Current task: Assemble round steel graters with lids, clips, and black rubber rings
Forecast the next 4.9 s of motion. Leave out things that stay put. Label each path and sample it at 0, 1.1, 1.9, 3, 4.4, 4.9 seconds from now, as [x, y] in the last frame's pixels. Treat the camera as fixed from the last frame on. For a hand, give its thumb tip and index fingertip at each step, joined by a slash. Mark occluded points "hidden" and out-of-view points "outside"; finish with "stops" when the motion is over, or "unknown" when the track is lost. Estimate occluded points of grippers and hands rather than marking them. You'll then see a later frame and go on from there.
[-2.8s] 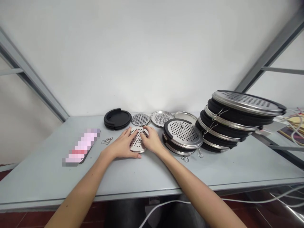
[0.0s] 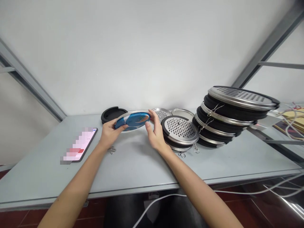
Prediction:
round perforated steel grater with blue underside: [133, 120] [134, 126] [137, 133] [137, 134] [137, 136] [136, 139]
left hand: [129, 124]/[127, 122] [129, 128]/[130, 120] [135, 143]/[139, 130] [142, 146]/[142, 133] [136, 144]/[134, 128] [136, 140]/[134, 128]
right hand: [146, 122]/[148, 109] [151, 116]/[144, 115] [141, 126]/[140, 126] [140, 127]/[139, 128] [139, 131]/[140, 130] [139, 134]/[138, 127]

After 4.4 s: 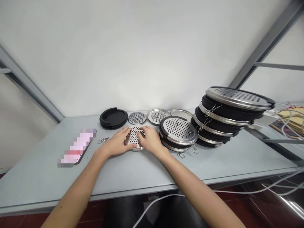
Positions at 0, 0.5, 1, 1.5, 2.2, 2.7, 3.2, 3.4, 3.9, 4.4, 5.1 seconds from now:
left hand: [135, 145]/[133, 129] [135, 141]/[133, 129] [136, 139]/[133, 128] [136, 138]/[134, 128] [137, 155]/[133, 128] [135, 152]/[133, 127] [136, 153]/[132, 128] [136, 154]/[132, 129] [136, 153]/[134, 128] stops

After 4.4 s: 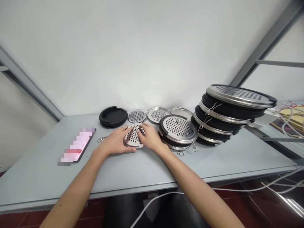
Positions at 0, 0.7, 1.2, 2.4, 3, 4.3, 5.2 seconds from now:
black round lid with raised rim: [113, 116] [113, 116] [114, 116] [113, 116] [112, 116] [113, 117] [120, 118]
left hand: [136, 151]/[133, 127] [134, 151]/[132, 128] [115, 124]/[112, 116] [110, 124]/[111, 121] [112, 124]/[105, 115] [111, 124]/[109, 121] [117, 126]/[115, 123]
right hand: [138, 131]/[138, 128] [139, 133]/[138, 129] [135, 136]/[134, 132] [135, 138]/[134, 130] [135, 138]/[134, 133] [135, 138]/[134, 132] [122, 136]/[123, 124]

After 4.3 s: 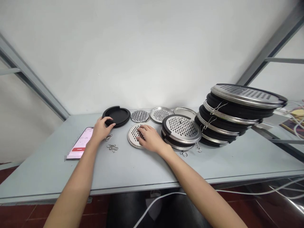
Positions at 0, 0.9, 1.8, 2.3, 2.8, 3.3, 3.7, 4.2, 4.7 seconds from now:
round perforated steel grater with blue underside: [140, 136] [140, 136] [140, 136] [146, 134] [143, 135] [144, 135] [144, 130] [146, 121] [146, 127]
black round lid with raised rim: [116, 116] [123, 117] [114, 107] [115, 106] [122, 111] [122, 118] [121, 118] [122, 124] [128, 134]
black round lid with raised rim: hidden hidden [122, 122] [120, 116] stops
left hand: [114, 123]/[112, 120] [120, 125]/[118, 122] [114, 118]/[112, 114] [114, 117]/[111, 112] [120, 119]/[118, 116] [126, 124]/[122, 123] [125, 127]/[126, 124] [127, 134]/[127, 131] [133, 150]/[138, 147]
right hand: [138, 137]/[137, 132] [126, 135]/[126, 123] [127, 134]/[128, 123] [128, 133]/[132, 121] [129, 132]/[132, 123] [133, 146]/[137, 131] [136, 138]/[138, 133] [146, 126]/[146, 121] [140, 135]/[138, 130]

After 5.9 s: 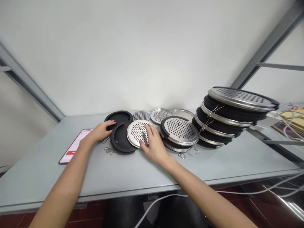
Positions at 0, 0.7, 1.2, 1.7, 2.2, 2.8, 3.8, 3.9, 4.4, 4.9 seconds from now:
round perforated steel grater with blue underside: [140, 134] [139, 135] [137, 134] [136, 135] [136, 135] [135, 135] [131, 137] stops
left hand: [115, 130]/[116, 123] [115, 122]/[116, 121] [124, 131]/[124, 128] [123, 154]/[127, 123] [129, 154]/[130, 122] [128, 152]/[130, 129] [129, 154]/[132, 129] [129, 153]/[131, 129] [124, 151]/[127, 127] [120, 149]/[123, 126]
right hand: [142, 141]/[144, 126] [141, 140]/[144, 127] [142, 138]/[144, 127] [144, 138]/[145, 127] [143, 138]/[143, 128] [142, 138]/[146, 127] [142, 141]/[140, 133] [143, 139]/[141, 133] [139, 139]/[140, 129] [137, 145]/[141, 128]

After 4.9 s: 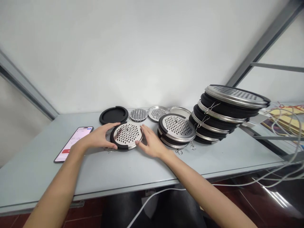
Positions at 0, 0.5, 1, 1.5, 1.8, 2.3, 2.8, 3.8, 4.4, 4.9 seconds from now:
round perforated steel grater with blue underside: [128, 135] [127, 135] [128, 135] [128, 134] [128, 135] [129, 135] [130, 127] [128, 119] [128, 119] [128, 129]
black round lid with raised rim: [126, 137] [126, 138] [126, 138] [126, 137] [126, 137] [127, 138] [126, 131] [125, 128] [125, 128] [123, 131]
left hand: [118, 147]/[120, 123] [119, 149]/[123, 125] [120, 148]/[123, 125] [121, 148]/[123, 124] [122, 148]/[124, 124] [126, 150]/[129, 131] [127, 136]/[128, 129] [111, 118]/[114, 117] [116, 123]/[116, 119] [121, 134]/[120, 128]
right hand: [136, 142]/[139, 126] [133, 147]/[136, 126] [132, 147]/[136, 127] [132, 146]/[136, 126] [132, 146]/[136, 125] [134, 147]/[136, 128] [137, 138]/[140, 120] [141, 131]/[138, 124] [141, 131]/[139, 122] [137, 136]/[139, 121]

